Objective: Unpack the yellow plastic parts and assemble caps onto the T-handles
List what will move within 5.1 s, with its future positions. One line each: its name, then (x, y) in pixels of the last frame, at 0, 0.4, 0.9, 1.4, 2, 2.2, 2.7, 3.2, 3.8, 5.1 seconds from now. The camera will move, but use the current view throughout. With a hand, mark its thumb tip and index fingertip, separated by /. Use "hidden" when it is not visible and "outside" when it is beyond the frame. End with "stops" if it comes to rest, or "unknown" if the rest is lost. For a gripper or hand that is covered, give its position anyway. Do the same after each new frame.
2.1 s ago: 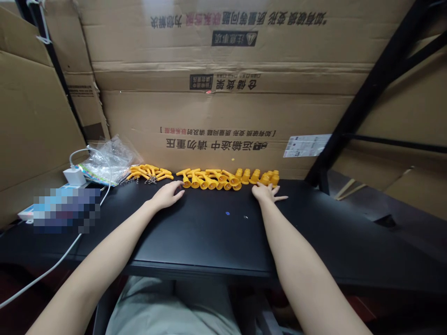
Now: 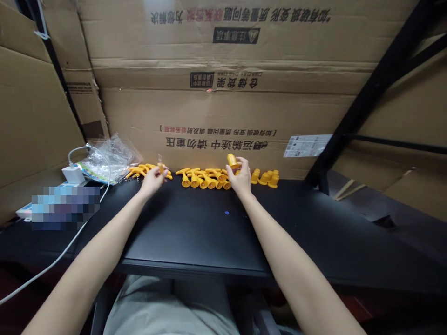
yellow plastic cap: (233, 163) (197, 180) (193, 184) (192, 185) (193, 182) (193, 175) (194, 177) stops
yellow T-handle corkscrew: (161, 168) (168, 186) (172, 186) (172, 185) (174, 182) stops
left hand: (167, 169)/(167, 169) (172, 188)/(171, 186) (172, 188)/(173, 185) (172, 187)/(176, 183) (175, 185)/(176, 179) (179, 184)/(176, 176) (178, 180)/(177, 175) (177, 182)/(176, 175) (178, 182)/(178, 175) (181, 186)/(179, 171)
right hand: (228, 166)/(233, 158) (203, 186)/(198, 176) (198, 188)/(192, 177) (194, 175)/(200, 192) (196, 172)/(198, 188) (194, 178)/(194, 172) (196, 182)/(194, 171) (196, 183)/(194, 173) (197, 173)/(198, 185) (199, 172)/(193, 179)

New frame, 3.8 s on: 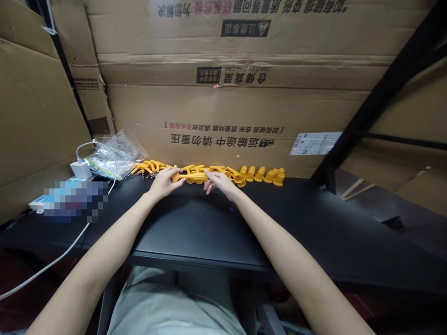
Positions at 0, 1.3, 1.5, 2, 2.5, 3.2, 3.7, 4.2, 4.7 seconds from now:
yellow plastic cap: (199, 177) (200, 177) (211, 171) (227, 173) (241, 180) (244, 182) stops
yellow T-handle corkscrew: (179, 177) (179, 177) (194, 168) (213, 169) hidden hidden hidden hidden hidden
yellow plastic cap: (279, 180) (279, 180) (279, 180) (279, 180) (279, 180) (279, 180) (279, 180) (291, 175) (287, 174)
left hand: (183, 179)/(183, 172) (186, 183)/(184, 168) (187, 186)/(187, 166) (186, 189)/(189, 177) (187, 193)/(189, 192) (187, 195)/(189, 194) (189, 196)/(190, 195) (188, 195)/(190, 194) (168, 173)/(166, 166)
right hand: (202, 170)/(202, 183) (204, 169)/(198, 176) (213, 164)/(211, 168) (216, 180)/(217, 171) (245, 172)/(243, 171) (269, 181)/(269, 178) (270, 183)/(269, 179) (285, 178)/(290, 175) (282, 179)/(292, 177)

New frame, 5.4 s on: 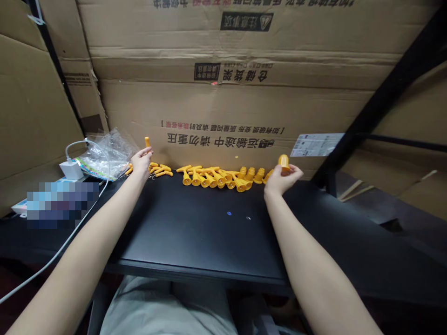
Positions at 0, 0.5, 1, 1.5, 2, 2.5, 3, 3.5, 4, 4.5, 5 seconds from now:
yellow plastic cap: (284, 165) (208, 166) (197, 180) (194, 179) (198, 178) (199, 179) (199, 179) (199, 179) (201, 181) stops
yellow T-handle corkscrew: (148, 147) (166, 175) (165, 174) (170, 172) (178, 174) (178, 175) (177, 174) (177, 174) (181, 176) stops
left hand: (152, 153)/(151, 147) (176, 176)/(163, 168) (172, 172)/(161, 170) (176, 166)/(172, 172) (182, 179)/(182, 166) (183, 182)/(185, 177) (181, 182)/(182, 176) (177, 179)/(182, 173) (183, 183)/(186, 177) (185, 182)/(185, 177) (186, 179)/(186, 177)
right hand: (279, 167)/(289, 166) (208, 175)/(213, 167) (202, 186)/(200, 179) (199, 185)/(197, 177) (204, 182)/(201, 175) (205, 176)/(204, 175) (201, 183)/(204, 179) (204, 169)/(204, 187) (199, 185)/(195, 178) stops

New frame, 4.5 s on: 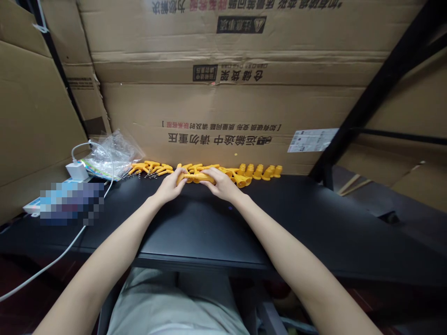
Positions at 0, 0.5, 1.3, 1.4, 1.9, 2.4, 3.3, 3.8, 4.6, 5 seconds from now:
yellow plastic cap: (204, 177) (203, 177) (203, 179) (203, 179) (204, 179) (239, 165) hidden hidden hidden hidden
yellow T-handle corkscrew: (182, 174) (183, 174) (183, 175) (183, 175) (184, 174) (230, 153) hidden hidden hidden hidden
left hand: (187, 179)/(187, 175) (188, 177)/(188, 175) (188, 179)/(187, 175) (188, 179)/(188, 175) (189, 179)/(187, 170) (191, 184)/(189, 170) (192, 187)/(191, 174) (191, 188)/(191, 175) (194, 190)/(195, 180) (188, 184)/(190, 182)
right hand: (201, 181)/(198, 175) (200, 182)/(196, 175) (199, 183)/(197, 175) (199, 183)/(197, 175) (198, 181)/(198, 177) (234, 166)/(236, 162) (235, 176)/(237, 167) (249, 170)/(249, 166) (242, 172)/(238, 171) (244, 170)/(241, 171)

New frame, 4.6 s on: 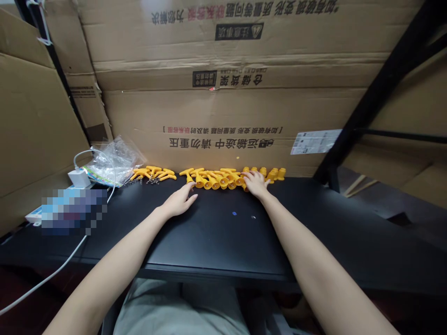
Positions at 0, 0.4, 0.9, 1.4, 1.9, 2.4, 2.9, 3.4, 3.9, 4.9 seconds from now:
yellow plastic cap: (254, 170) (254, 170) (243, 165) (225, 166) (215, 177) (204, 181) (204, 182) (201, 182) (203, 181) (205, 180)
yellow T-handle corkscrew: hidden hidden hidden (160, 160) (162, 159) (164, 171) (172, 177) (176, 179) (181, 178) (182, 177)
left hand: (196, 196)/(197, 185) (190, 189)/(192, 187) (167, 182)/(168, 176) (166, 165)/(164, 161) (169, 165)/(165, 163) (169, 164)/(172, 170) (176, 174)/(176, 177) (188, 177)/(188, 178) (185, 175)/(185, 175) (188, 185)/(187, 179)
right hand: (244, 176)/(240, 175) (247, 173)/(243, 174) (239, 165)/(243, 156) (222, 170)/(228, 157) (214, 181)/(211, 174) (205, 186)/(203, 177) (205, 186)/(202, 179) (201, 186)/(198, 180) (204, 185)/(200, 178) (211, 168)/(212, 188)

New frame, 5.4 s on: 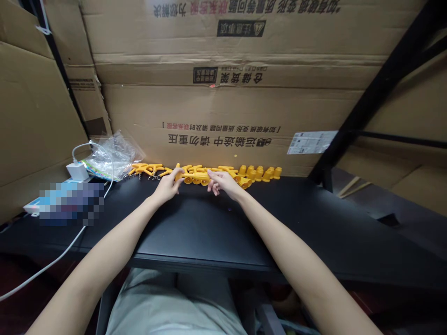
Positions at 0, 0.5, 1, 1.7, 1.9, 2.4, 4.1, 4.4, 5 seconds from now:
yellow plastic cap: (201, 175) (200, 174) (200, 176) (199, 176) (199, 177) (227, 163) hidden hidden hidden
yellow T-handle corkscrew: (180, 172) (179, 173) (179, 177) (180, 177) (180, 177) (211, 160) hidden hidden hidden
yellow plastic cap: (269, 174) (269, 174) (269, 174) (269, 174) (269, 174) (269, 174) (269, 172) (268, 166) (229, 162)
left hand: (185, 181)/(184, 175) (186, 182)/(185, 176) (185, 179)/(183, 177) (185, 179)/(183, 176) (186, 179)/(184, 176) (187, 180)/(183, 166) (191, 188)/(192, 192) (191, 190)/(191, 193) (153, 168)/(158, 165)
right hand: (205, 170)/(207, 181) (202, 178)/(201, 170) (202, 177)/(200, 171) (202, 176)/(201, 172) (203, 173)/(202, 178) (222, 161)/(228, 160) (258, 172)/(253, 173) (260, 169)/(263, 165) (228, 167)/(230, 160)

